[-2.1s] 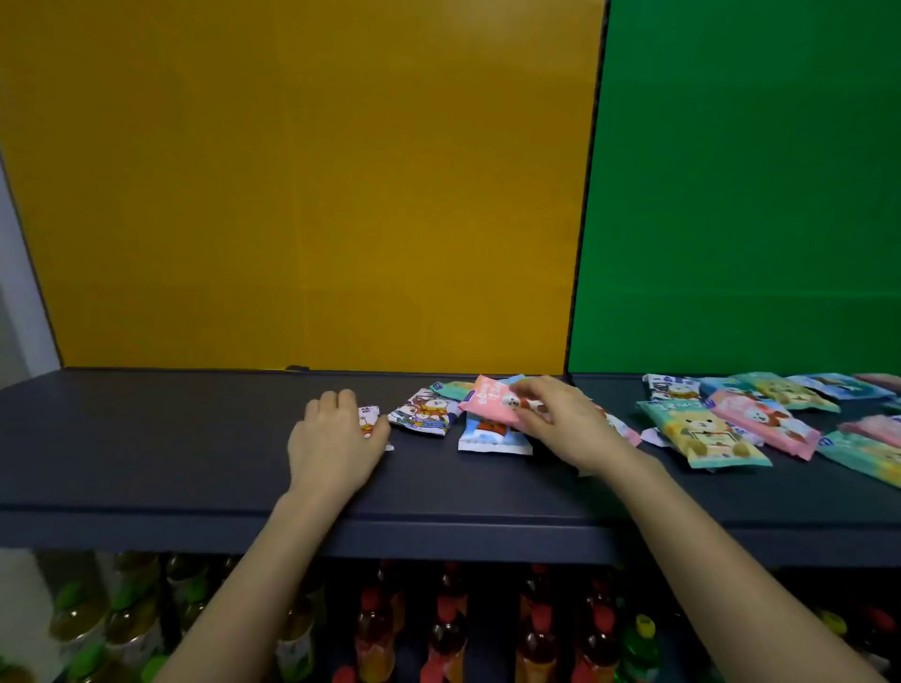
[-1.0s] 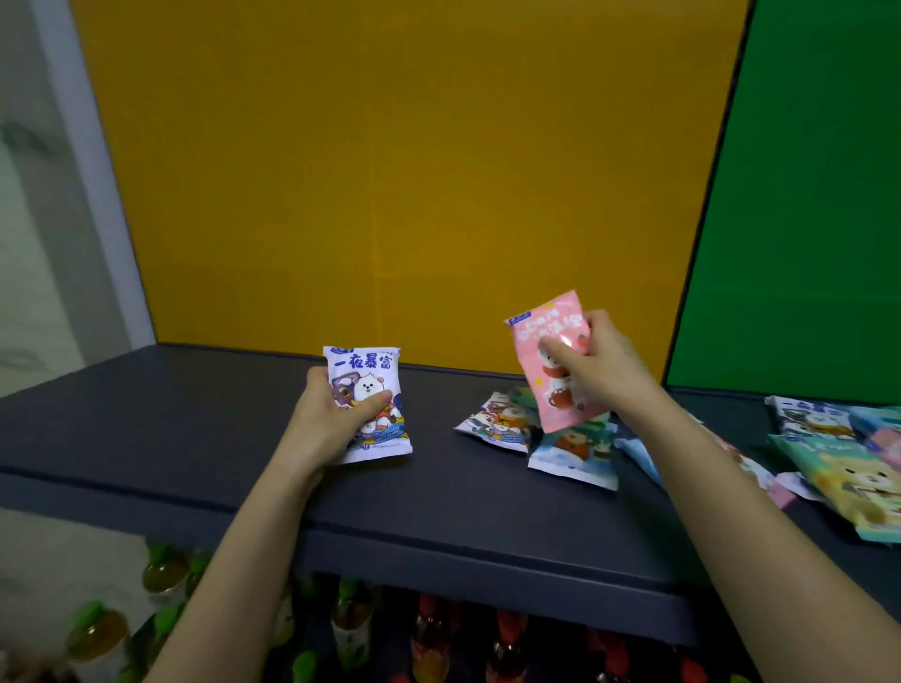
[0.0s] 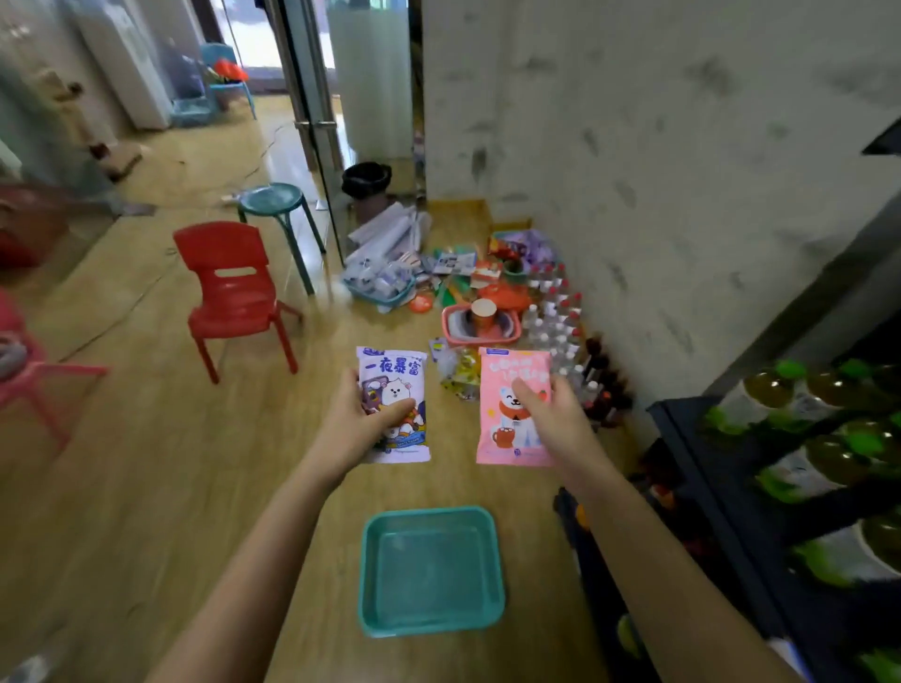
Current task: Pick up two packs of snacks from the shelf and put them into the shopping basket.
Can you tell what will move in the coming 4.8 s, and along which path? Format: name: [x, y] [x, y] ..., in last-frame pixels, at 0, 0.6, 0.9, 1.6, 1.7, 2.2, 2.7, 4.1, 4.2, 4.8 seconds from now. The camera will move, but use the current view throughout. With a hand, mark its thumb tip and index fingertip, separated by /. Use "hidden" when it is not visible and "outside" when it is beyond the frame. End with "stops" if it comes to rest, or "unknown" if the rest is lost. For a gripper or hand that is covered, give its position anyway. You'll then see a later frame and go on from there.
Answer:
white and purple snack pack: [393, 404] [372, 519] [386, 553] stops
pink snack pack: [514, 407] [410, 516] [413, 550] stops
left hand: [409, 404]/[390, 383] [367, 511]/[369, 506] [384, 548]/[383, 544] [387, 547]/[382, 541] [383, 540]/[382, 537] [374, 392]/[371, 392] [513, 313]/[490, 315] unknown
right hand: [512, 382]/[515, 381] [409, 504]/[413, 501] [416, 542]/[416, 538] [416, 542]/[429, 536] [421, 536]/[429, 529] [509, 424]/[512, 412] [878, 502]/[885, 456] unknown

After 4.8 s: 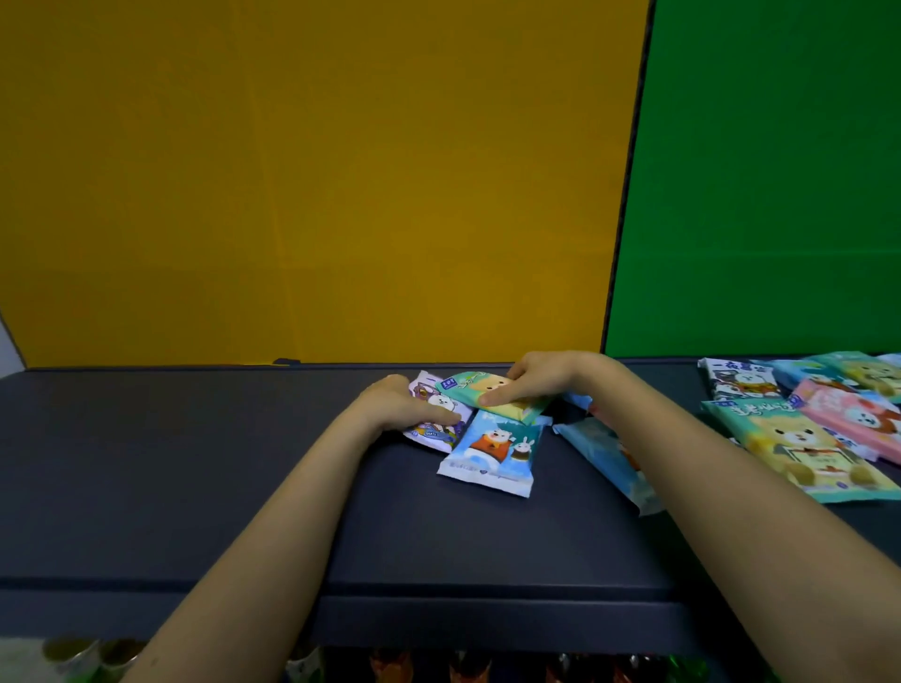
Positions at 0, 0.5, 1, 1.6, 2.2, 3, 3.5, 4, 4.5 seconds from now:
white and purple snack pack: [438, 411] [394, 379] [71, 641] hidden hidden outside outside stops
green and yellow snack pack: [493, 393] [515, 350] [367, 509] hidden hidden outside outside stops
left hand: [464, 419]/[419, 403] [409, 378]/[380, 363] [86, 632]/[63, 593] unknown
right hand: [476, 397]/[505, 405] [500, 344]/[525, 343] [358, 485]/[371, 471] unknown

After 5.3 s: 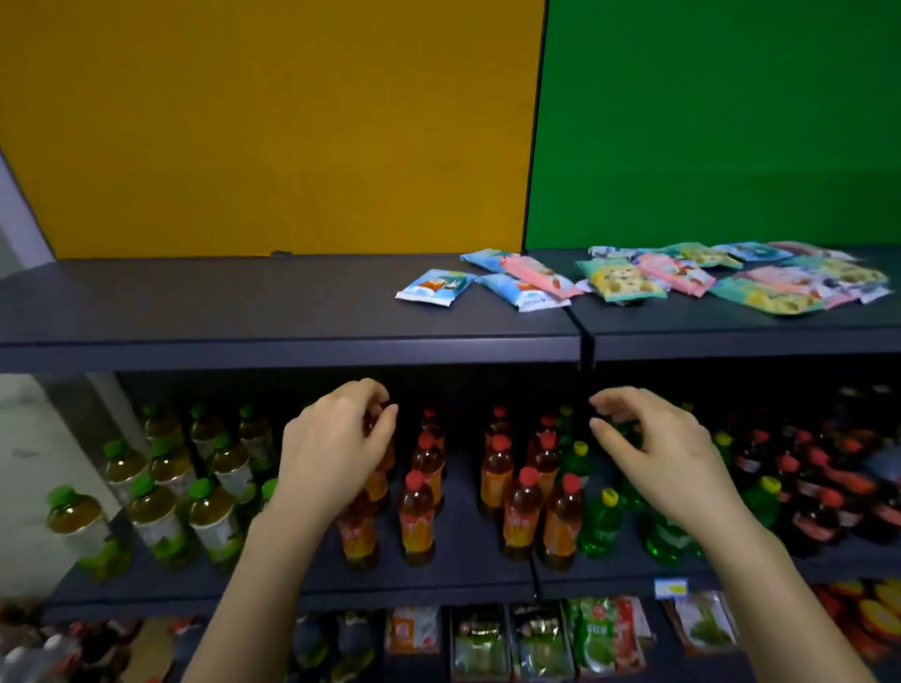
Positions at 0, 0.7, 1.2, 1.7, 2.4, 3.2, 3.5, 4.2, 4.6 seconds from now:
light blue snack pack: [435, 287] [446, 287] [428, 275] [245, 325] hidden outside outside outside outside
pink snack pack: [541, 276] [533, 265] [536, 266] [441, 261] outside outside outside outside outside
left hand: [396, 398]/[390, 389] [459, 276]/[409, 274] [444, 273]/[421, 268] [257, 318]/[241, 305] unknown
right hand: [591, 424]/[586, 405] [529, 257]/[546, 268] [513, 267]/[542, 268] [432, 244]/[431, 245] outside outside outside outside outside

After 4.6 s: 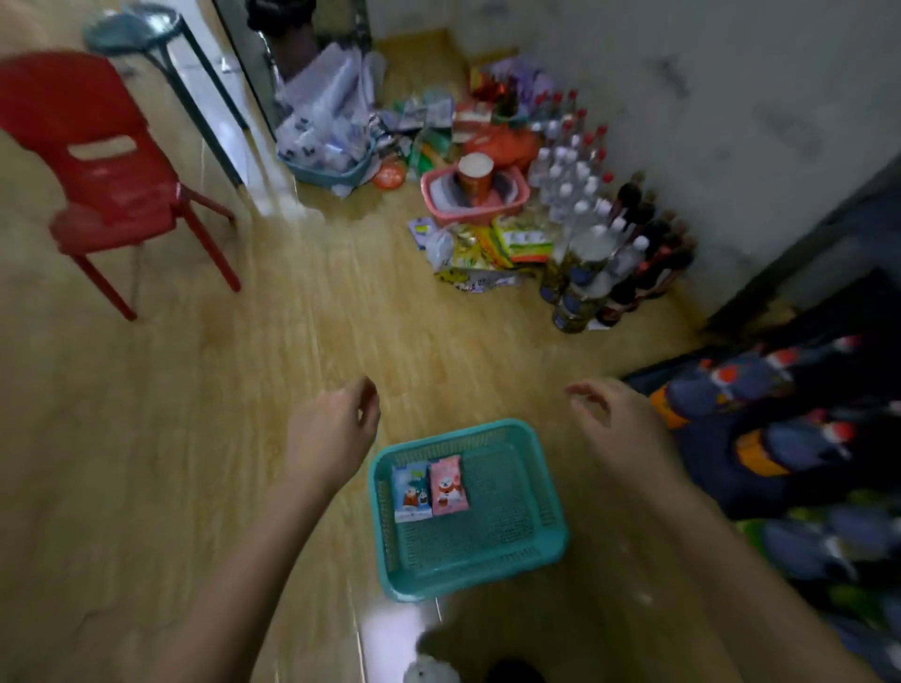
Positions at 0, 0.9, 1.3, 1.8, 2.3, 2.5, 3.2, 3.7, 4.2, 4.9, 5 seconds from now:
light blue snack pack: hidden hidden hidden hidden hidden hidden hidden hidden hidden [683, 435] [574, 440]
light blue snack pack: hidden hidden hidden hidden hidden hidden hidden hidden hidden [216, 539] [294, 510]

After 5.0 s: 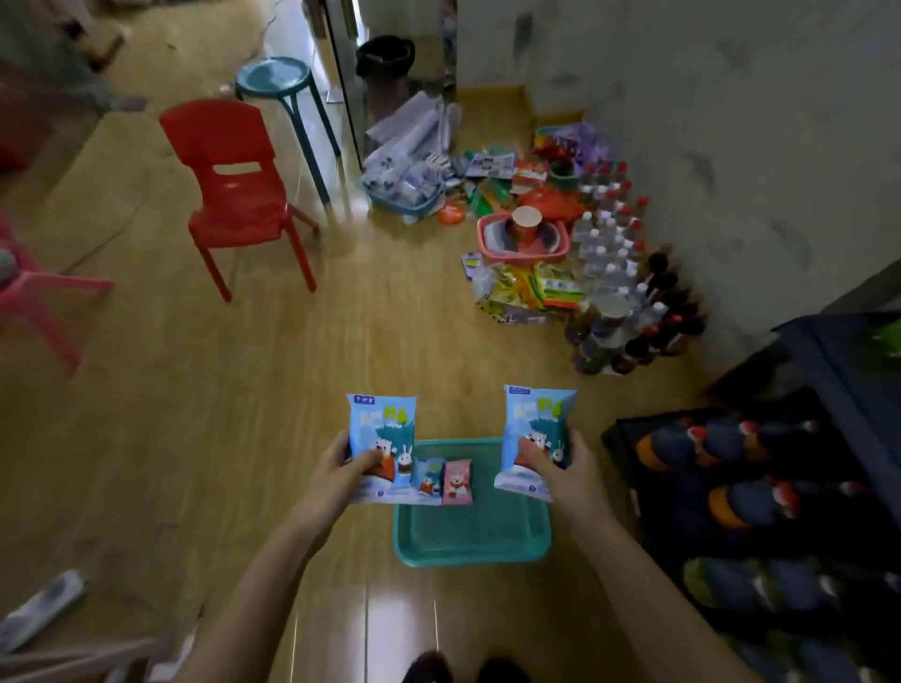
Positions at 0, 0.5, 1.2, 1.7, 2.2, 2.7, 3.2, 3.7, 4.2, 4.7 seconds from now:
light blue snack pack: [535, 441] [471, 479] [455, 479] stops
light blue snack pack: [383, 448] [417, 475] [427, 476] stops
left hand: [379, 454]/[385, 437] [416, 480]/[415, 477] [421, 477]/[413, 471] [396, 425]/[395, 423] [609, 216]/[573, 219] unknown
right hand: [520, 446]/[529, 428] [463, 478]/[471, 468] [456, 478]/[469, 475] [529, 441]/[529, 436] outside unknown

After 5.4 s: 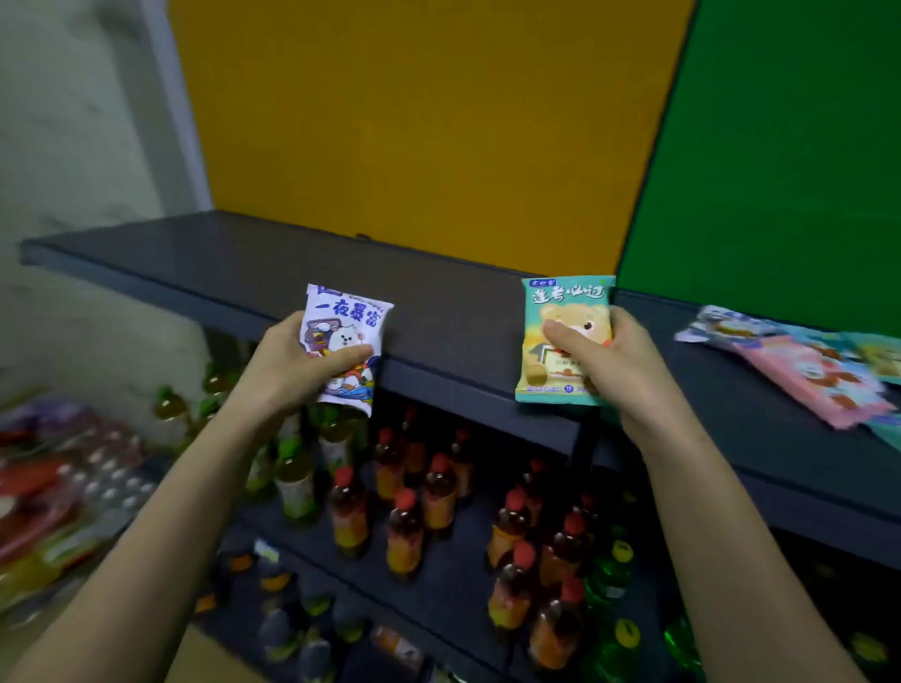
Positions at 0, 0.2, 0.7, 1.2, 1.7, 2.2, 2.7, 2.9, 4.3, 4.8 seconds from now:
green and yellow snack pack: [566, 339] [320, 369] outside outside outside outside outside outside hidden hidden
white and purple snack pack: [342, 346] [51, 445] outside outside outside outside outside outside hidden hidden
left hand: [370, 347]/[356, 329] [101, 437]/[90, 431] outside outside outside outside outside outside outside [742, 641]/[717, 605]
right hand: [540, 322]/[556, 315] [311, 354]/[337, 340] outside outside outside outside outside outside unknown

